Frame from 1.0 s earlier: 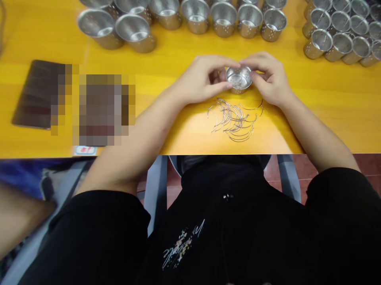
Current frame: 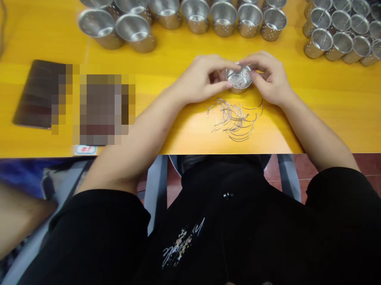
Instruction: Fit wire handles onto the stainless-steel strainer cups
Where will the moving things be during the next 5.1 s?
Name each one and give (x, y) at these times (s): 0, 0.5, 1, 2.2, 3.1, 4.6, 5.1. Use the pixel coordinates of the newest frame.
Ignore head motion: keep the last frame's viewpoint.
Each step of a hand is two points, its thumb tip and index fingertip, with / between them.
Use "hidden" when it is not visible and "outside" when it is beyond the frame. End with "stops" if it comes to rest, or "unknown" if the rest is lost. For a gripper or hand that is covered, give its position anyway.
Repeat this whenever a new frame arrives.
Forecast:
left hand: (235, 88)/(240, 73) (235, 89)/(239, 71) (234, 89)/(239, 71) (235, 87)/(240, 71) (237, 86)/(241, 71) (236, 87)/(249, 64) (236, 85)/(250, 68)
right hand: (239, 76)/(242, 72) (240, 78)/(242, 73) (240, 78)/(240, 72) (241, 76)/(238, 65) (241, 77)/(239, 70) (244, 77)/(239, 71) (241, 78)/(242, 73)

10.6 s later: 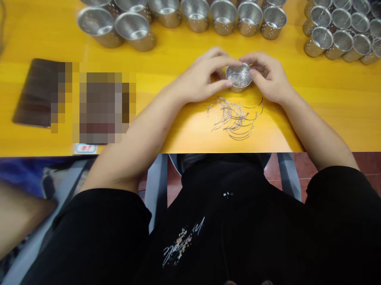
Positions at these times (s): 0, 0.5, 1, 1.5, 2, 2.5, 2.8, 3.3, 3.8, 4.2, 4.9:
left hand: (236, 86)/(241, 66) (234, 86)/(242, 67) (237, 89)/(241, 67) (236, 89)/(240, 67) (233, 94)/(242, 69) (235, 94)/(243, 69) (234, 95)/(242, 70) (234, 94)/(240, 71) (233, 95)/(239, 72) (235, 96)/(239, 69) (235, 82)/(230, 72)
right hand: (240, 75)/(241, 70) (240, 75)/(240, 72) (240, 74)/(237, 73) (238, 73)/(236, 72) (238, 75)/(236, 76) (236, 73)/(235, 74) (240, 76)/(235, 77) (240, 73)/(234, 76) (238, 70)/(234, 74) (238, 71)/(238, 74) (237, 76)/(240, 74)

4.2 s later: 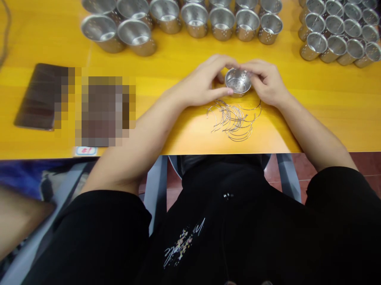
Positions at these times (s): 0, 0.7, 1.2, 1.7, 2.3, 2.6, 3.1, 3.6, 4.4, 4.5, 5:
perforated steel strainer cup with wire handle: (238, 82) (236, 81) (237, 73) (233, 69) (234, 71) (233, 68) (231, 69) (230, 72) (232, 73) (233, 75) (233, 78)
left hand: (234, 98)/(238, 72) (234, 85)/(229, 75) (234, 84)/(233, 79) (230, 88)/(241, 47) (228, 88)/(232, 66) (227, 87)/(237, 59) (229, 89)/(235, 62) (230, 93)/(233, 64) (235, 98)/(234, 62) (234, 97)/(234, 60) (235, 103)/(236, 58)
right hand: (236, 74)/(236, 77) (236, 79)/(239, 77) (242, 69)/(241, 74) (237, 77)/(239, 79) (244, 66)/(244, 69) (248, 67)/(244, 65) (244, 70)/(241, 63) (241, 73)/(238, 64) (241, 73)/(239, 64) (240, 74)/(239, 63) (242, 69)/(239, 62)

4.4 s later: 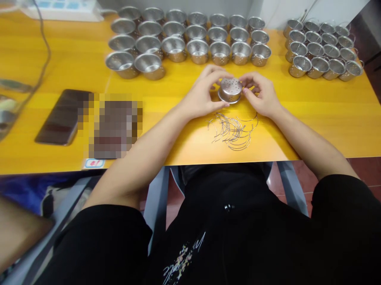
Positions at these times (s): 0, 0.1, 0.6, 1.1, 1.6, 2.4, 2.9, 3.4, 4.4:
perforated steel strainer cup with wire handle: (230, 90) (231, 92) (231, 95) (231, 95) (232, 94) (240, 82) (237, 85) (236, 87) (235, 94)
left hand: (233, 111)/(231, 81) (232, 111)/(231, 80) (233, 115)/(232, 78) (229, 93)/(231, 72) (227, 91)/(229, 71) (230, 97)/(226, 93) (230, 93)/(226, 94) (231, 91)/(228, 91) (233, 93)/(232, 93)
right hand: (237, 90)/(235, 82) (237, 90)/(236, 81) (239, 87)/(236, 81) (231, 114)/(228, 82) (230, 111)/(228, 83) (242, 89)/(237, 73) (239, 93)/(236, 75) (238, 104)/(233, 75) (234, 111)/(228, 83)

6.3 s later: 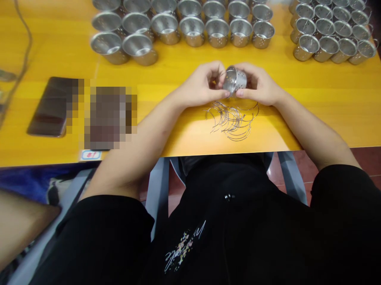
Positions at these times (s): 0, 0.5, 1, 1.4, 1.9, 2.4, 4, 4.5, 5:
left hand: (233, 99)/(219, 85) (234, 103)/(220, 84) (233, 84)/(224, 80) (228, 87)/(235, 67) (225, 85)/(237, 73) (227, 85)/(237, 79) (227, 83)/(236, 78) (231, 74)/(236, 79) (229, 84)/(236, 56)
right hand: (236, 101)/(229, 78) (235, 101)/(226, 75) (234, 102)/(228, 77) (234, 100)/(228, 75) (230, 100)/(228, 78) (229, 100)/(227, 77) (228, 101)/(229, 80) (226, 98)/(227, 77) (229, 98)/(229, 74)

